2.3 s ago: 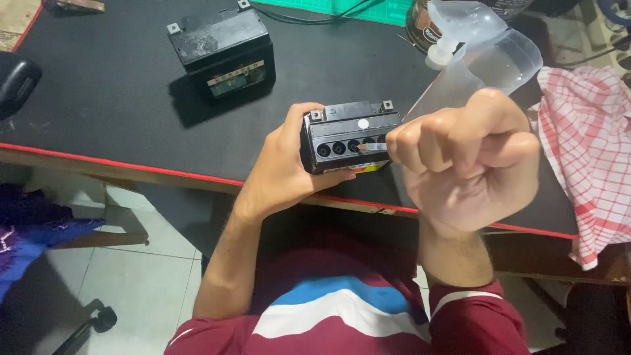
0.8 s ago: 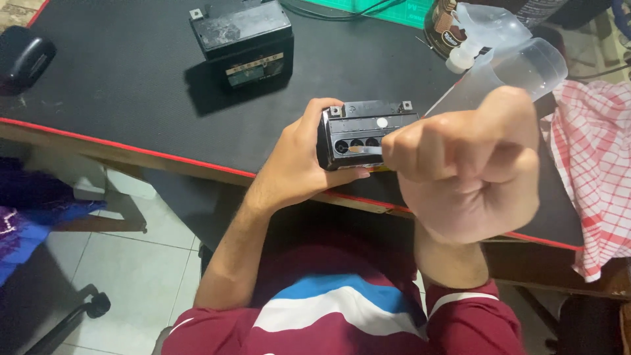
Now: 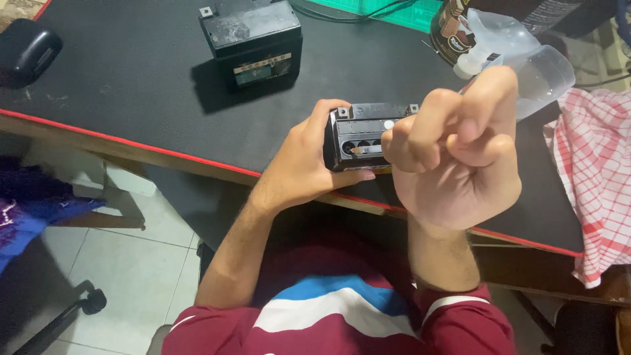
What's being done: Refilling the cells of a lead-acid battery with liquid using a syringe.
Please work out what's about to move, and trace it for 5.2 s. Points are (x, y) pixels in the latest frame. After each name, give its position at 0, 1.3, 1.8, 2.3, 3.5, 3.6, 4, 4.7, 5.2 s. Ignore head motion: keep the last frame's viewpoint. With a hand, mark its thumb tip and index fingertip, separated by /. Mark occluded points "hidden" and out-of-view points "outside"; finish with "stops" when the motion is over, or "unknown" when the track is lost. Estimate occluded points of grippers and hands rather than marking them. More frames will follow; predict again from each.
small clear plastic syringe: (375, 149) outside outside outside outside outside outside outside outside
left hand: (373, 179)/(352, 115) (377, 176)/(353, 113) (377, 176)/(357, 110) (378, 174)/(356, 111) (379, 176)/(352, 112) (380, 175)/(354, 111) (376, 175)/(352, 111) (397, 138)/(374, 58) (582, 94)/(597, 78)
right hand: (456, 137)/(467, 132) outside outside outside outside outside outside outside outside

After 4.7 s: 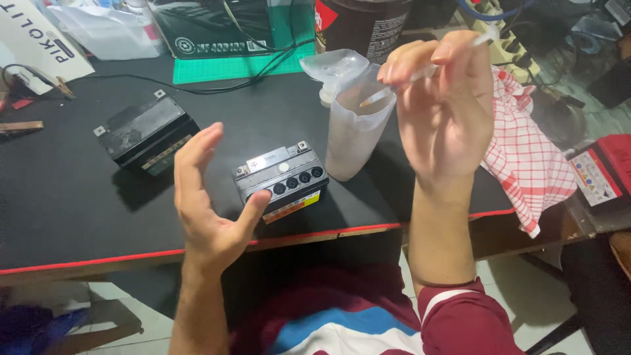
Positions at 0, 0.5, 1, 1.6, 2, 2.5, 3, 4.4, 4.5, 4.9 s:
left hand: (265, 188)/(220, 134) (388, 105)/(387, 91) (382, 95)/(385, 98) (364, 93)/(373, 97) (380, 97)/(381, 96) (374, 91)/(372, 95) (377, 104)/(378, 101) (386, 101)/(384, 104) (385, 101)/(384, 101) (391, 96)/(387, 100)
right hand: (451, 58)/(438, 67) (433, 56)/(415, 61) (447, 33)/(430, 47) (479, 20)/(459, 31) (460, 36)/(444, 37) (447, 37)/(435, 50) (490, 30)/(468, 49) (486, 40)/(459, 58) (474, 45)/(449, 62) (474, 47)/(446, 63)

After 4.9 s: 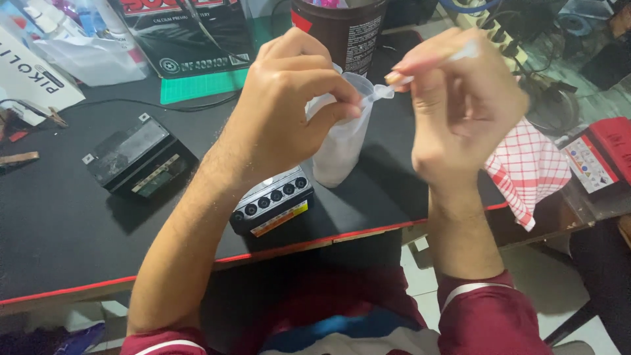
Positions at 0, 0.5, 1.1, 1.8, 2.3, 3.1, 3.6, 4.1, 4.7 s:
small clear plastic syringe: (384, 92) (385, 98) (386, 97) (384, 98) (385, 97) (389, 95) (389, 90) (427, 69) (396, 123)
left hand: (358, 104)/(355, 108) (356, 112)/(355, 114) (357, 111)/(353, 114) (357, 111)/(353, 114) (358, 107)/(356, 114) (362, 101)/(360, 112) (358, 104)/(351, 114) (298, 163)/(270, 107) (276, 234)/(228, 166)
right hand: (421, 55)/(399, 71) (429, 54)/(406, 72) (431, 51)/(413, 64) (419, 60)/(422, 75) (412, 59)/(436, 88) (411, 58)/(412, 74) (378, 87)/(385, 85) (412, 62)/(421, 62) (477, 112)/(463, 132)

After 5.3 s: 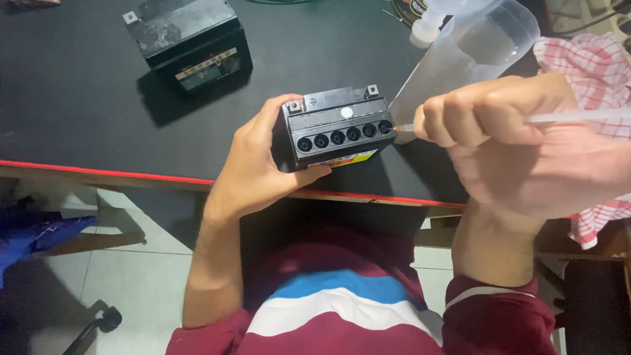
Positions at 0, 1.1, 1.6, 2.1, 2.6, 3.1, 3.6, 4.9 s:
small clear plastic syringe: (508, 120) (507, 119) (386, 137) (380, 137) (372, 136) (401, 127) (398, 126) (445, 123)
right hand: outside/(535, 127) outside/(517, 121) (503, 120)/(402, 123) (485, 116)/(396, 126) (438, 106)/(390, 124) (493, 101)/(421, 117) (456, 98)/(422, 113) (512, 106)/(478, 109)

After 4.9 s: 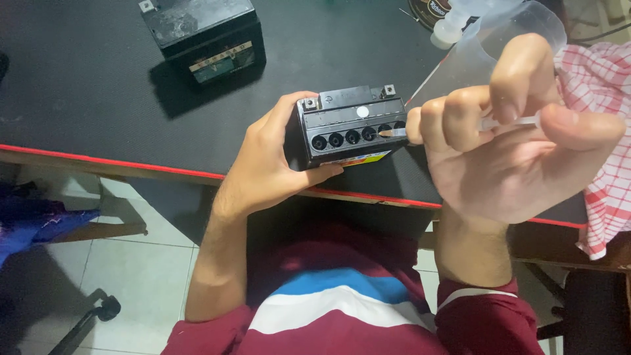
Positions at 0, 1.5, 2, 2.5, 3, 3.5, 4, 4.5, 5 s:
small clear plastic syringe: (473, 125) (498, 127) (485, 133) (483, 129) (485, 128) (488, 132) (501, 130) (490, 136) (484, 123)
right hand: (549, 110)/(509, 112) (610, 129)/(571, 135) (538, 139)/(552, 144) (538, 136)/(542, 143) (543, 134)/(545, 142) (558, 143)/(555, 147) (570, 143)/(579, 142) (557, 146)/(560, 147) (546, 129)/(543, 136)

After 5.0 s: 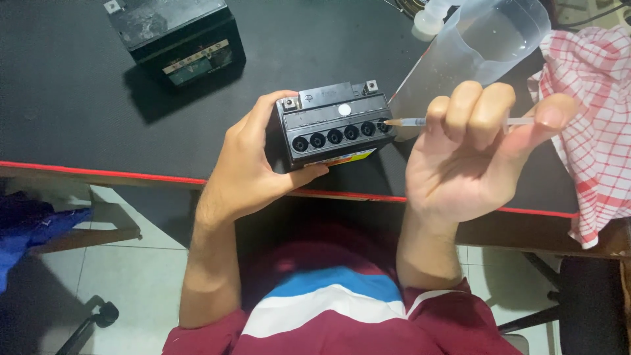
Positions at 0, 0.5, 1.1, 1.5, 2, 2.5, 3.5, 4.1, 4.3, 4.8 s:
small clear plastic syringe: (465, 121) (455, 127) (454, 130) (455, 132) (459, 130) stops
right hand: (528, 126)/(526, 134) (516, 131)/(521, 137) (536, 137)/(506, 149) (509, 141)/(513, 148) (514, 130)/(518, 139) (512, 137)/(510, 147) (524, 130)/(556, 110) (528, 129)/(546, 118) (530, 133)/(524, 138) (526, 130)/(539, 126)

